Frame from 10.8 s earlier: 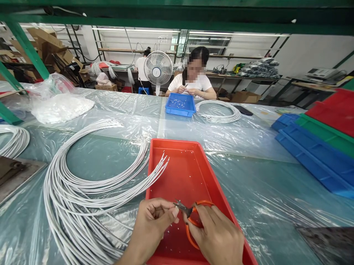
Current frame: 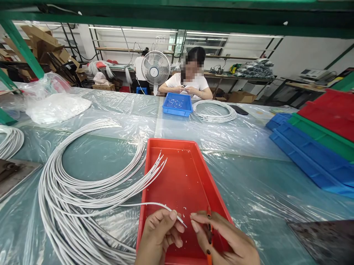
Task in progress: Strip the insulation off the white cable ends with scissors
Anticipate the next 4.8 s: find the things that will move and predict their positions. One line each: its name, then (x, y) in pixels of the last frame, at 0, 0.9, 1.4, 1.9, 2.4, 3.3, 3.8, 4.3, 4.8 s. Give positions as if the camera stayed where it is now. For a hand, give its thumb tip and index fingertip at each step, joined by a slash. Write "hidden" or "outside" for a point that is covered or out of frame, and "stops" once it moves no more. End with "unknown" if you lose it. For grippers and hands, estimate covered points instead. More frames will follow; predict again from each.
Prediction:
orange-handled scissors: (209, 234) (209, 225) (207, 233) (205, 223) (199, 225) (194, 222) (193, 215) stops
white cable: (170, 211) (178, 225) (175, 226) (177, 227) (174, 218) (171, 216) (173, 218) stops
left hand: (176, 209)/(178, 223) (179, 228)/(186, 230) (176, 229)/(181, 230) (177, 228)/(182, 231) (174, 220)/(178, 224) (175, 214)/(177, 223) (175, 216)/(176, 222) (176, 219)/(177, 225) (176, 215)/(179, 228)
right hand: (198, 228)/(191, 222) (186, 219)/(184, 223) (181, 227)/(182, 225) (182, 218)/(182, 225) (174, 227)/(176, 221) (171, 221)/(173, 218) (177, 215)/(175, 215) stops

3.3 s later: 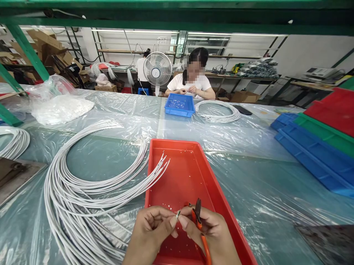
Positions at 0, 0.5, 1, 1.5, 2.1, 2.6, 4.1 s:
orange-handled scissors: (199, 224) (198, 217) (198, 215) (198, 217) (199, 221) (201, 228) (207, 216)
left hand: (180, 215)/(181, 225) (180, 217)/(181, 224) (181, 220)/(182, 227) (181, 216)/(184, 229) (182, 219)/(186, 229) (180, 216)/(185, 226) (174, 264)/(179, 256)
right hand: (176, 222)/(177, 219) (182, 216)/(180, 216) (182, 218)/(181, 217) (182, 218)/(180, 218) (177, 220)/(178, 223) (184, 218)/(180, 220) (196, 205)/(195, 210)

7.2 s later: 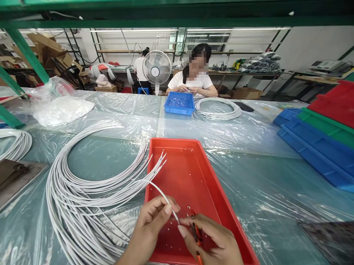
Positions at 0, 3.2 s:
right hand: (181, 229)/(179, 228) (188, 232)/(183, 224)

